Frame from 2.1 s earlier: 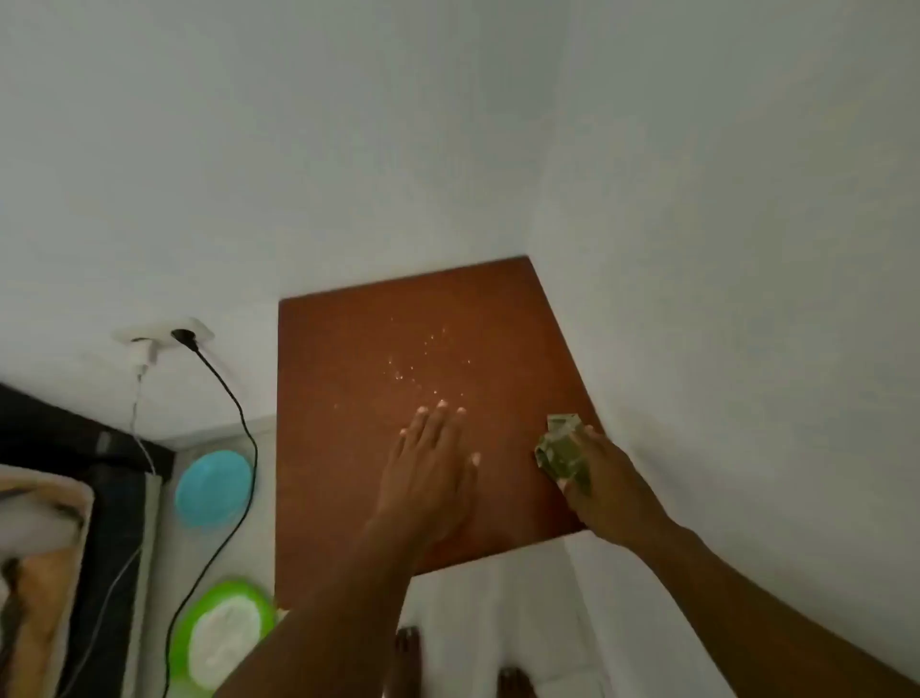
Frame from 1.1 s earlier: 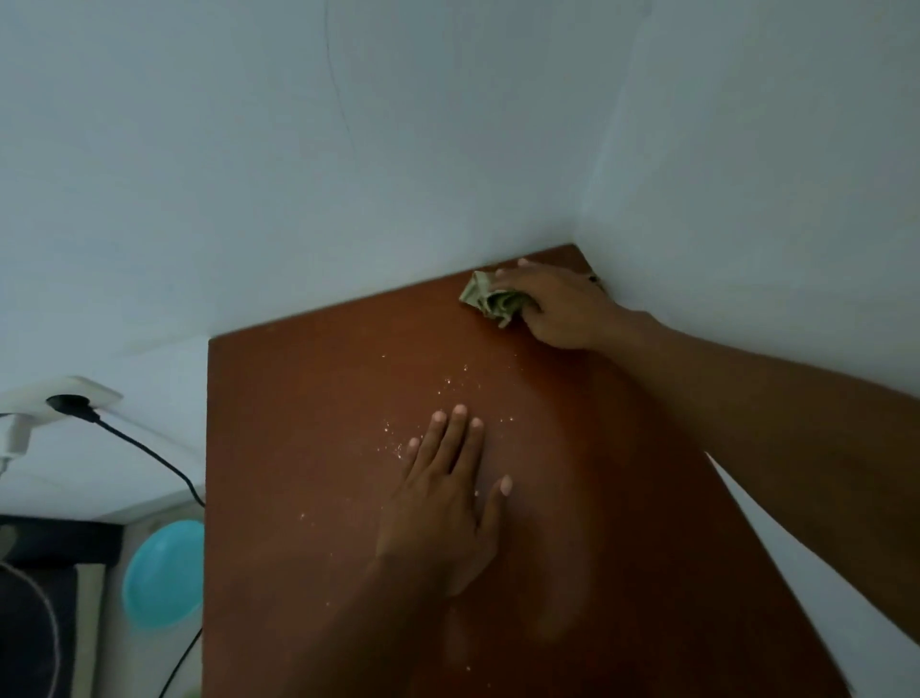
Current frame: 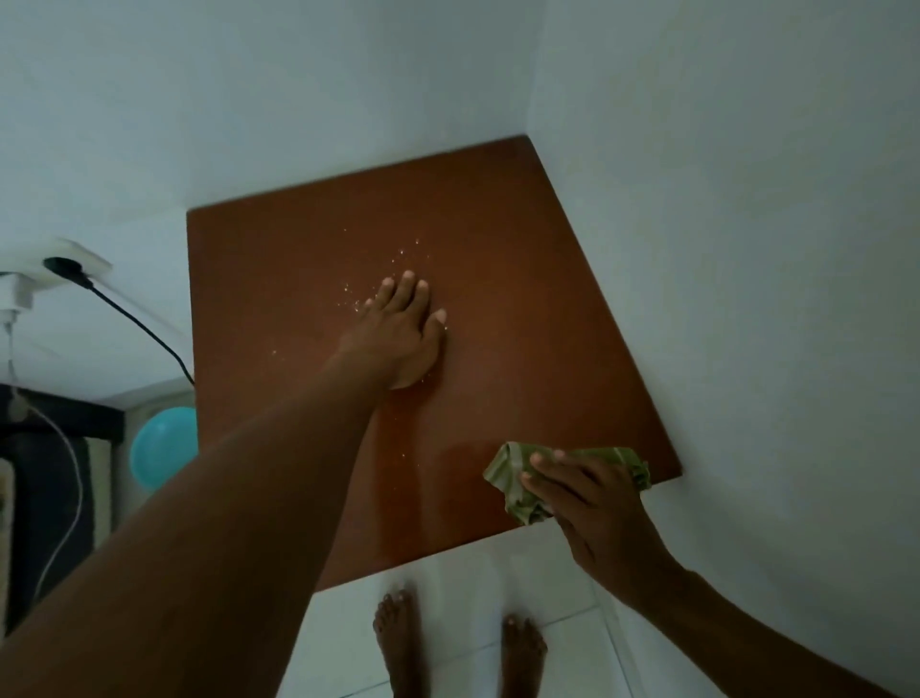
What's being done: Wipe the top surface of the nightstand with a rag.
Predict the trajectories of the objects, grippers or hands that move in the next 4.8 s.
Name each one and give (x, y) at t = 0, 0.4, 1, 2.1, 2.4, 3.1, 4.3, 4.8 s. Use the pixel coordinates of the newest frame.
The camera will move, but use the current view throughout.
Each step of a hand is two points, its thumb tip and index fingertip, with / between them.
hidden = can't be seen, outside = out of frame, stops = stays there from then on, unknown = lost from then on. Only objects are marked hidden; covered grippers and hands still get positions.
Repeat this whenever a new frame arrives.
green striped rag: (535, 476) (462, 281) (393, 207) (350, 219) (349, 227) (414, 528) (301, 419) (269, 580)
left hand: (439, 312)/(420, 279) (393, 352)/(372, 305) (409, 364)/(369, 307) (317, 370)/(279, 317) (321, 376)/(275, 319) (321, 374)/(279, 321) (247, 422)/(228, 357) (230, 427)/(216, 364)
right hand: (555, 500)/(530, 469) (487, 289)/(478, 266) (407, 228)/(389, 203) (370, 230)/(352, 216) (343, 230)/(333, 203) (415, 552)/(381, 514) (307, 439)/(286, 400) (283, 579)/(272, 556)

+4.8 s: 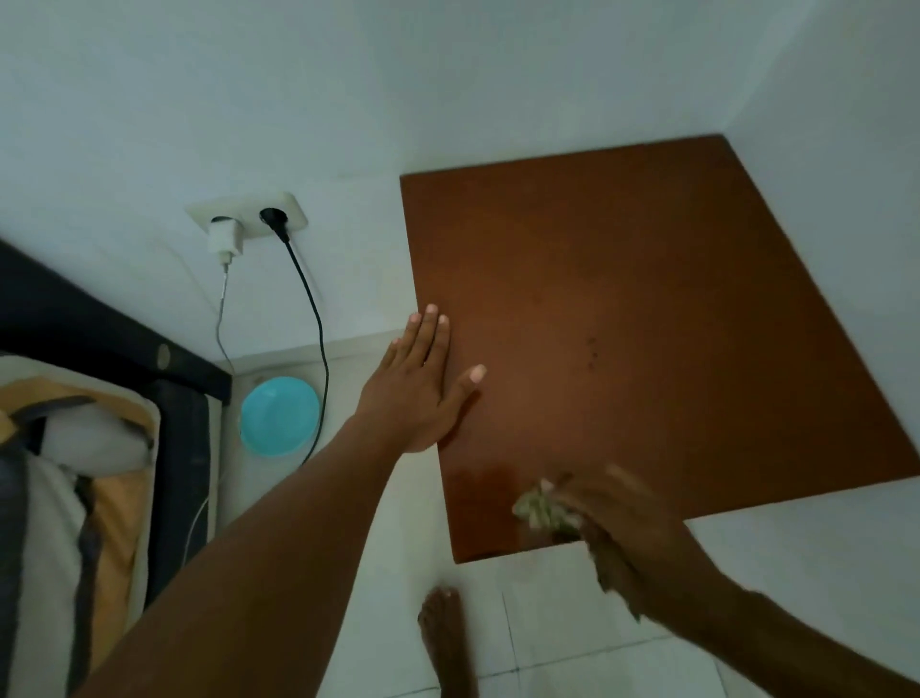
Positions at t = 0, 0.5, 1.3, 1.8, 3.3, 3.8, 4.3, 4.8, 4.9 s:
green striped rag: (549, 514) (443, 195) (524, 533) (438, 189) (549, 371) (621, 506) (719, 350) (851, 424) (797, 354)
left hand: (478, 370)/(442, 314) (436, 352)/(424, 295) (459, 342)/(425, 299) (439, 397)/(419, 336) (467, 441)/(437, 375) (576, 463)/(544, 397) (670, 421)/(648, 361) stops
right hand: (571, 513)/(543, 493) (447, 185)/(436, 175) (542, 570)/(498, 552) (446, 176)/(437, 172) (555, 347)/(539, 320) (638, 541)/(620, 497) (718, 382)/(719, 340) (902, 418)/(889, 399) (841, 340)/(824, 318)

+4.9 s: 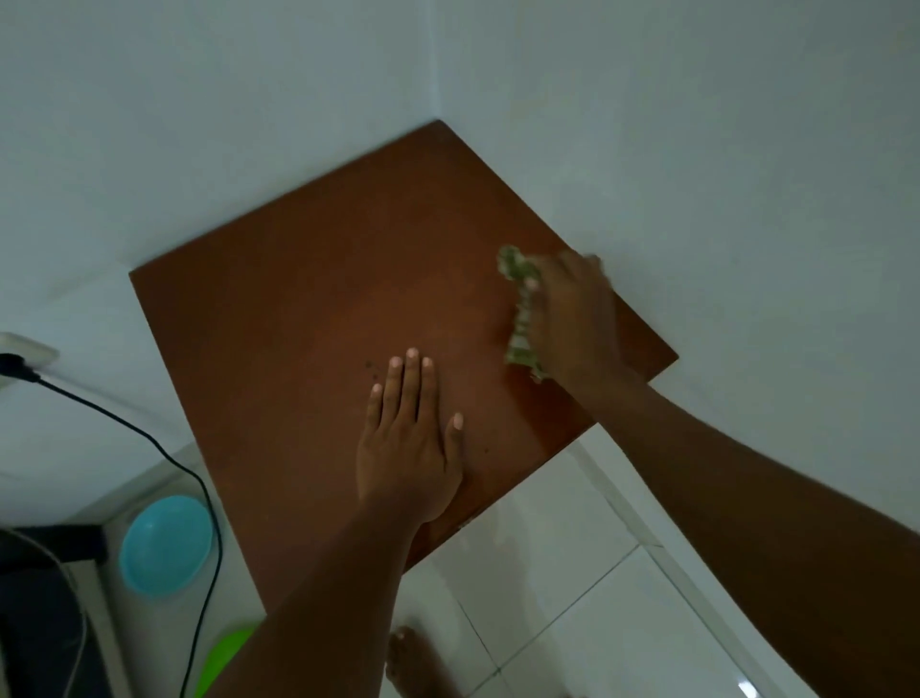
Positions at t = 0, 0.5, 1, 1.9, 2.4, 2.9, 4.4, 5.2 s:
green striped rag: (520, 309) (568, 373) (391, 184) (561, 279) (540, 341) (243, 268) (296, 329) (221, 330)
left hand: (454, 411)/(423, 363) (452, 411)/(423, 363) (365, 304)/(333, 263) (358, 305)/(327, 268) (317, 412)/(284, 364) (232, 376)/(221, 325) (194, 450)/(204, 391) (157, 411)/(180, 357)
right hand: (539, 286)/(531, 268) (584, 406)/(577, 366) (395, 165)/(395, 145) (542, 310)/(565, 273) (556, 356)/(542, 333) (234, 260)/(258, 237) (307, 323)/(324, 301) (211, 346)/(241, 304)

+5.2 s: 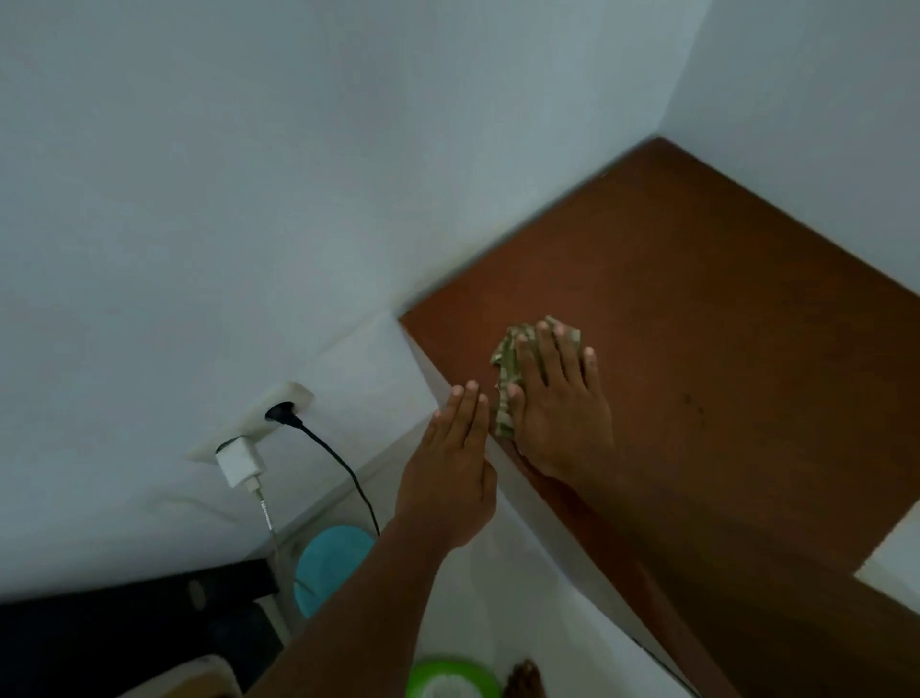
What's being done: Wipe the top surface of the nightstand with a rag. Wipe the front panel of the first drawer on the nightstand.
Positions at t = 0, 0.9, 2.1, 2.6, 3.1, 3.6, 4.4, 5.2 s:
green striped rag: (517, 367) (796, 619) (782, 566) (773, 577) (767, 570) (770, 578) (782, 575) (811, 622)
wooden drawer with lock: hidden hidden (830, 511) (830, 511) (830, 511) (830, 511) (868, 571) (916, 674)
left hand: (483, 455)/(479, 397) (741, 652)/(690, 571) (720, 617)/(676, 537) (724, 636)/(688, 542) outside/(735, 647) (727, 697)/(731, 662) outside/(755, 655) outside
right hand: (518, 384)/(528, 339) (806, 673)/(825, 601) (802, 581)/(771, 520) (818, 589)/(785, 527) (812, 585)/(780, 531) (823, 604)/(780, 529) (829, 594)/(789, 535) (853, 620)/(827, 613)

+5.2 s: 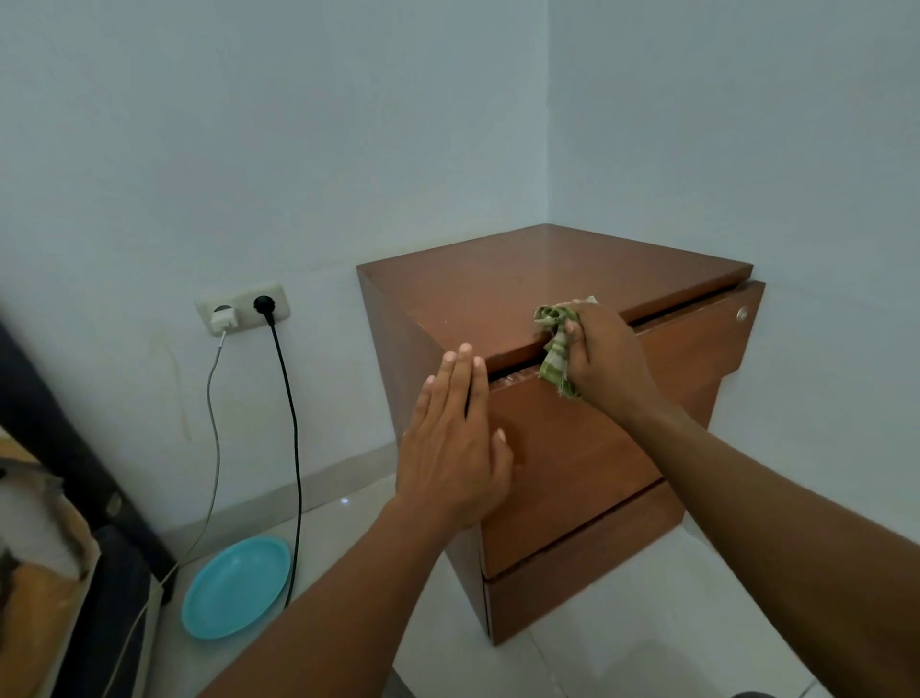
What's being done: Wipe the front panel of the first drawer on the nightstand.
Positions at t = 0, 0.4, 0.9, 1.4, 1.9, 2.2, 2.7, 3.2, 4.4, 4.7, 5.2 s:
green striped rag: (558, 343) (502, 391) (529, 389) (612, 353) (685, 316) (702, 306) (712, 316) (695, 291) (722, 356) (664, 411) (571, 394)
wooden drawer with lock: (647, 367) (647, 367) (647, 367) (647, 367) (641, 366) (611, 365) stops
left hand: (500, 426)/(475, 355) (509, 439)/(484, 361) (517, 437)/(487, 355) (574, 396)/(561, 321) (642, 392)/(642, 306) (650, 394)/(650, 304) (649, 388)/(650, 303) (635, 365)/(653, 289) (630, 352)/(654, 298) (621, 357)/(651, 314) (555, 379)/(585, 339)
right hand: (576, 323)/(565, 332) (511, 393)/(496, 358) (542, 390)/(528, 362) (624, 348)/(609, 333) (693, 318)/(681, 302) (706, 312)/(709, 289) (740, 306)/(740, 297) (676, 309)/(701, 279) (730, 363)/(729, 356) (693, 411)/(693, 397) (544, 413)/(582, 386)

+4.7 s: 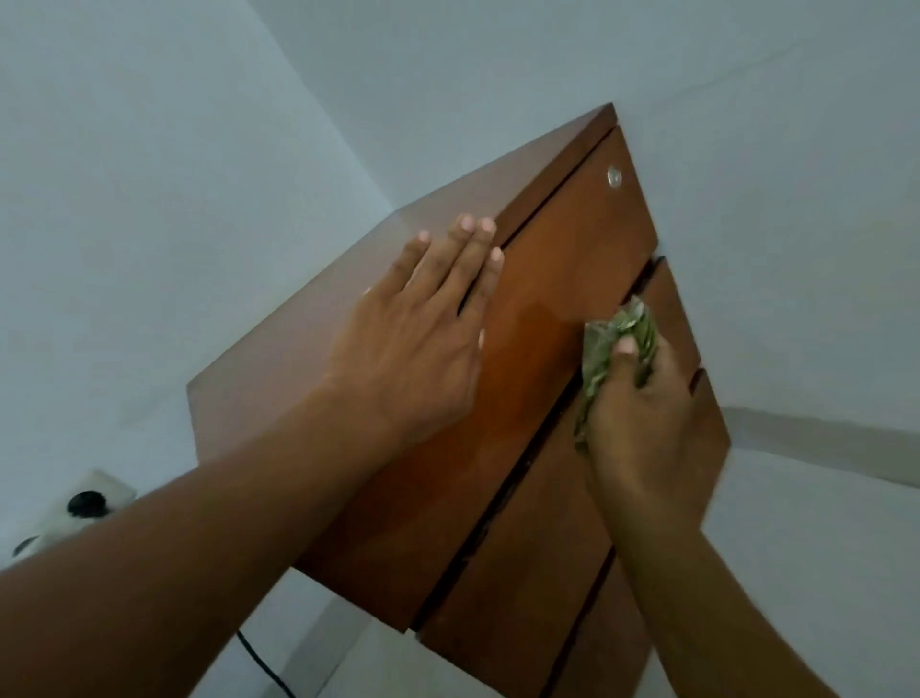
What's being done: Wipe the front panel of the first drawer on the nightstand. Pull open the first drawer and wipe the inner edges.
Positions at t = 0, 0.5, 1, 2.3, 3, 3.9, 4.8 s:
green striped rag: (611, 354) (458, 418) (633, 261) (478, 359) (497, 352) (499, 360) (519, 354)
plain wooden drawer: (558, 518) (558, 518) (558, 518) (558, 518) (558, 518) (561, 599) (630, 653)
left hand: (489, 323)/(496, 234) (399, 421)/(419, 329) (419, 415)/(441, 331) (487, 674)/(453, 575) (526, 681)/(471, 570) (563, 641)/(439, 555) outside/(470, 537)
right hand: (646, 332)/(637, 311) (439, 468)/(466, 396) (640, 272)/(633, 258) (443, 417)/(481, 329) (474, 400)/(500, 326) (476, 400)/(499, 326) (548, 376)/(514, 322)

